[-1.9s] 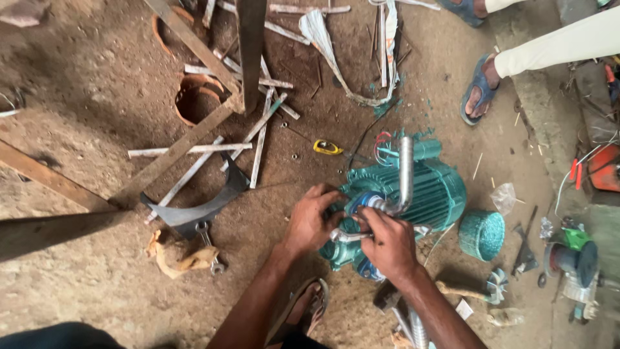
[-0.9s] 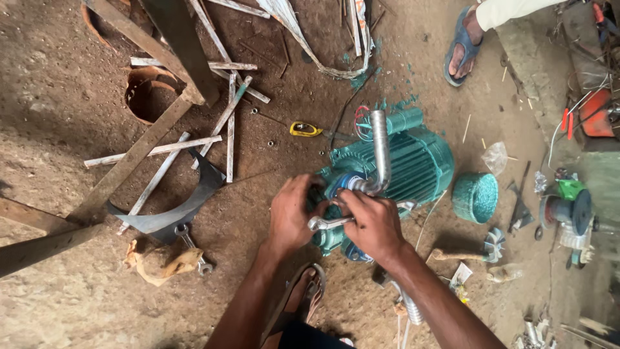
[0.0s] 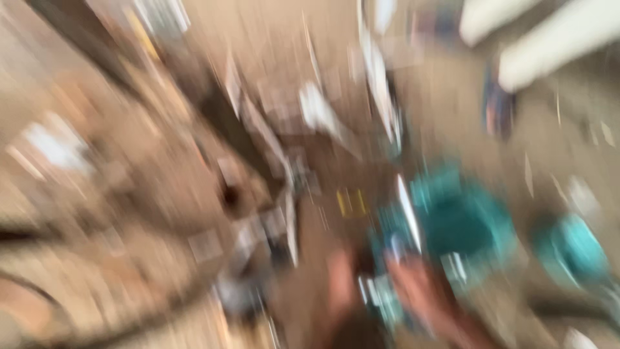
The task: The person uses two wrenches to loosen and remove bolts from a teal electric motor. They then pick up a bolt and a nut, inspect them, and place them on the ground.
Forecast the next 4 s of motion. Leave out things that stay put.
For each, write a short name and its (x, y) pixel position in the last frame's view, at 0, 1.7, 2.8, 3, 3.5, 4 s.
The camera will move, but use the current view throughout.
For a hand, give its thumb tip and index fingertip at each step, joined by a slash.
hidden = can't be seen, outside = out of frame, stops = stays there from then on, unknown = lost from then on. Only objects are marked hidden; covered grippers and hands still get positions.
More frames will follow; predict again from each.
long silver ring wrench: (407, 277) hidden (405, 277) (407, 278) (411, 282) (421, 277)
left hand: (368, 260)/(365, 243) (380, 155)/(377, 148) (282, 315)/(281, 313) (289, 316)/(290, 313) (376, 258)/(377, 247) (385, 265)/(382, 251)
right hand: (392, 266)/(389, 261) (454, 217)/(442, 198) (395, 276)/(386, 262) (396, 278)/(387, 263) (408, 279)/(389, 255) (407, 273)/(395, 251)

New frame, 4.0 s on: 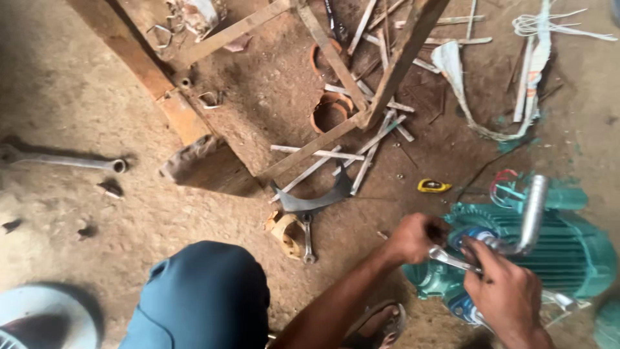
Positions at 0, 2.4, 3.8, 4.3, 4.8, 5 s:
long silver ring wrench: (484, 274) (463, 237) (488, 272) (492, 272) (482, 273) (483, 274)
left hand: (442, 245)/(444, 231) (405, 213)/(411, 204) (445, 246)/(450, 233) stops
right hand: (469, 263)/(469, 238) (421, 221)/(417, 207) (477, 264)/(472, 240) (483, 265)/(472, 240) (477, 269)/(469, 243) (473, 269)/(469, 242)

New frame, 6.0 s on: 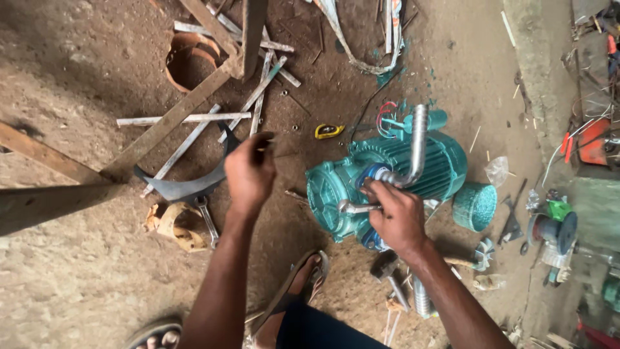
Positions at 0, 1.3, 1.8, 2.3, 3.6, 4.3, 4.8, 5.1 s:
long silver ring wrench: (383, 206) (384, 209) (373, 211) (370, 213) (390, 208) (391, 205) stops
left hand: (272, 147)/(272, 134) (299, 155)/(301, 149) (343, 136)/(343, 136) (349, 129)/(346, 132) (350, 190)/(352, 176) (352, 192)/(349, 178) (353, 191)/(353, 177) (355, 189)/(353, 174)

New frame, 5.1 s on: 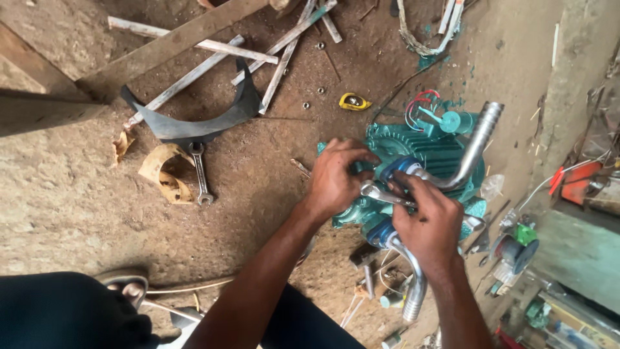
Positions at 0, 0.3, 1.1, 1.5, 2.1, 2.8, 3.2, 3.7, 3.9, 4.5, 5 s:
long silver ring wrench: (415, 205) (412, 206) (408, 202) (409, 204) (410, 203) (411, 207) (410, 201) (400, 197) (391, 197) (388, 190) (397, 185)
left hand: (373, 177)/(376, 161) (370, 179)/(373, 161) (368, 184)/(373, 163) (362, 181)/(375, 162) (370, 179)/(376, 163) (370, 177)/(376, 161) (362, 180)/(375, 162) (358, 177)/(368, 156) stops
right hand: (399, 195)/(398, 172) (398, 192)/(399, 171) (399, 191)/(395, 173) (400, 194)/(398, 173) (405, 189)/(399, 171) (401, 194)/(400, 173) (403, 195)/(401, 170) (389, 193)/(394, 168) (381, 188)/(383, 176) (379, 184)/(381, 168) (379, 183)/(379, 170)

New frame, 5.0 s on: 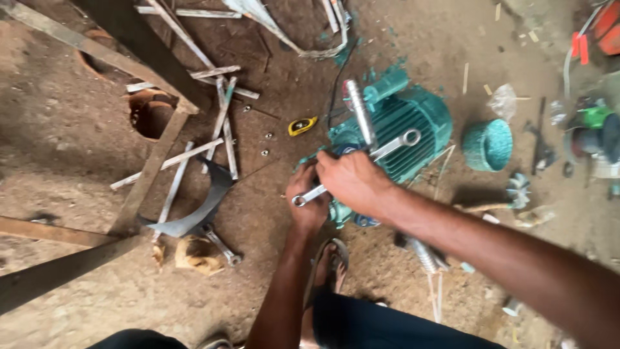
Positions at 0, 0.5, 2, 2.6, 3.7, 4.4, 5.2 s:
long silver ring wrench: (355, 170) (358, 162) (367, 161) (366, 165) (278, 234) (273, 238) (273, 238)
left hand: (325, 180)/(322, 164) (324, 178)/(320, 164) (327, 182)/(325, 163) (327, 177)/(324, 163) (227, 200)/(228, 197) (268, 180)/(265, 159) (295, 218)/(305, 214)
right hand: (339, 176)/(334, 167) (347, 175)/(341, 164) (349, 178)/(343, 165) (353, 179)/(344, 169) (264, 230)/(268, 223) (300, 196)/(298, 182) (328, 226)/(329, 214)

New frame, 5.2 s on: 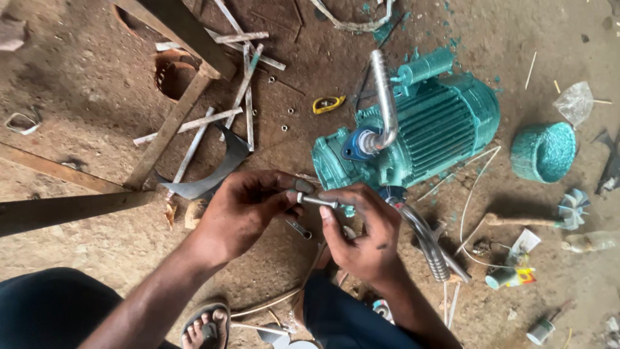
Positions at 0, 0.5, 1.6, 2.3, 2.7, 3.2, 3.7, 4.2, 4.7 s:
steel bolt: (319, 202) (314, 204) (322, 218) (313, 208) (323, 204) (322, 207) (341, 176) (354, 199) (334, 216)
small steel hex nut: (299, 198) (298, 201) hidden hidden (301, 191) (312, 194) (322, 197) (310, 194) (303, 209)
left hand: (293, 197)/(307, 194) (295, 210)/(303, 195) (310, 232)/(325, 197) (286, 213)/(296, 196) (293, 199)/(304, 193) (307, 212)/(312, 230) (317, 204)/(319, 186) (287, 218)/(295, 192) (297, 225)/(299, 204)
right hand: (327, 210)/(329, 198) (323, 211)/(326, 204) (336, 218)/(323, 218) (324, 211)/(328, 205) (324, 210)/(328, 204) (326, 217)/(323, 209) (345, 191)/(345, 188) (364, 209)/(370, 193) (353, 229)/(356, 213)

